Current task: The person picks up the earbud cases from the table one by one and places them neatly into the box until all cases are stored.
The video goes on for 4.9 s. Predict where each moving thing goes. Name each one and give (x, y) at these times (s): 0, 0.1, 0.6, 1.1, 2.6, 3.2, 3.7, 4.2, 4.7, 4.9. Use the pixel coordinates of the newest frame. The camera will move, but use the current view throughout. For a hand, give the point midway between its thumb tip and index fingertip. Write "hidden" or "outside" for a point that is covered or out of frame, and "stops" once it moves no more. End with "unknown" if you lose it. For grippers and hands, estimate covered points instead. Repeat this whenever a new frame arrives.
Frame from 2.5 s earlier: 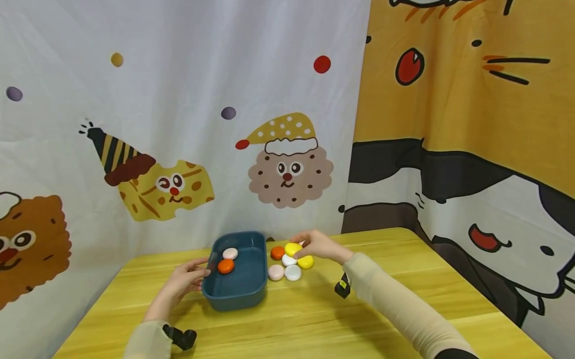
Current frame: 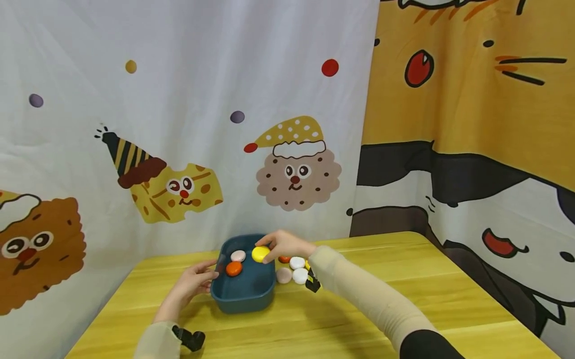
yellow round earbud case: (261, 254) (259, 255) (252, 255) (245, 255) (231, 255) (231, 260) (230, 265) (230, 271) (231, 282) (231, 282)
right hand: (259, 255) (257, 256) (250, 257) (244, 256) (231, 256) (230, 261) (229, 266) (229, 268) (230, 264) (232, 255)

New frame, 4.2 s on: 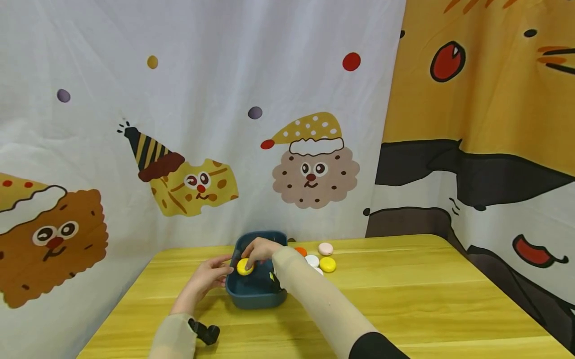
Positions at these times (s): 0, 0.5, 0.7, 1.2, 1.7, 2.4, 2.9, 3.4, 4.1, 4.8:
yellow round earbud case: (328, 264) (328, 264) (328, 264) (328, 264) (328, 264) (328, 264) (328, 264) (328, 265) (328, 264) (331, 251)
right hand: (244, 264) (244, 261) (247, 251) (274, 235) (305, 240) (328, 254) (328, 261) (326, 264) (328, 265) (330, 251)

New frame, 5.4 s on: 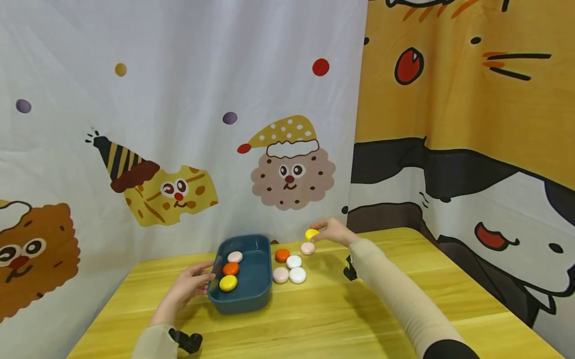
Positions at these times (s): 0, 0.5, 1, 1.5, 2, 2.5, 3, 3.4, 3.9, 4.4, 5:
yellow round earbud case: (313, 234) (312, 227) (306, 227) (297, 231) (286, 236) (273, 242) (263, 247) (257, 249) (247, 255) (239, 265) (235, 277)
right hand: (312, 235) (311, 228) (306, 228) (296, 232) (285, 237) (272, 243) (260, 248) (254, 251) (246, 256) (237, 265) (232, 278)

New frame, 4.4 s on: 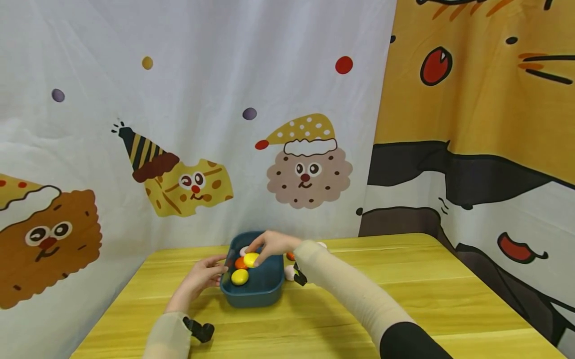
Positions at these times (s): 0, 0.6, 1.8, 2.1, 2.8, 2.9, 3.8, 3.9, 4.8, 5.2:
yellow round earbud case: (252, 260) (247, 272) (243, 289) stops
right hand: (250, 261) (245, 273) (242, 275) (252, 257) (301, 235) (308, 233) (320, 239) (321, 239) (319, 247) (318, 249)

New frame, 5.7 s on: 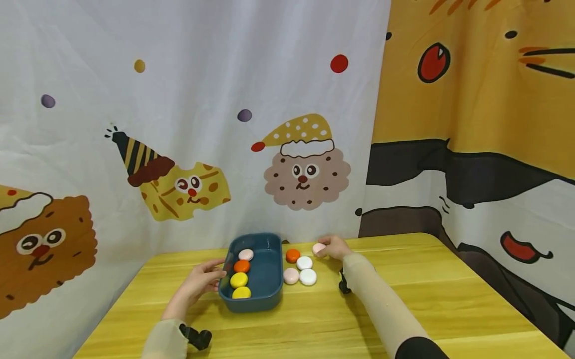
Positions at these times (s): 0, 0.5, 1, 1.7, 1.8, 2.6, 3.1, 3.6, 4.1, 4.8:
pink round earbud case: (319, 248) (320, 239) (320, 233) (321, 222) (318, 222) (307, 221) (296, 220) (281, 226) (267, 235) (261, 240)
right hand: (319, 250) (320, 242) (320, 234) (320, 224) (318, 224) (307, 223) (295, 222) (280, 228) (266, 236) (261, 242)

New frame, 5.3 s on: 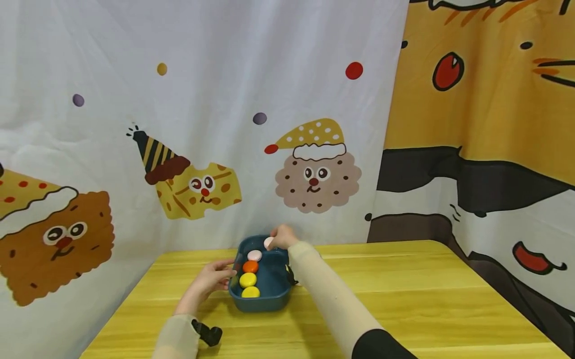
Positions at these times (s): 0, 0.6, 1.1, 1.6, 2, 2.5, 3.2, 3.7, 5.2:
white round earbud case: (319, 279) (319, 279) (319, 279) (319, 279) (319, 279) (319, 279) (319, 279) (324, 278) (325, 260)
right hand: (269, 245) (268, 248) (269, 249) (273, 239) (289, 235) (308, 257) (317, 271) (313, 279) (316, 266)

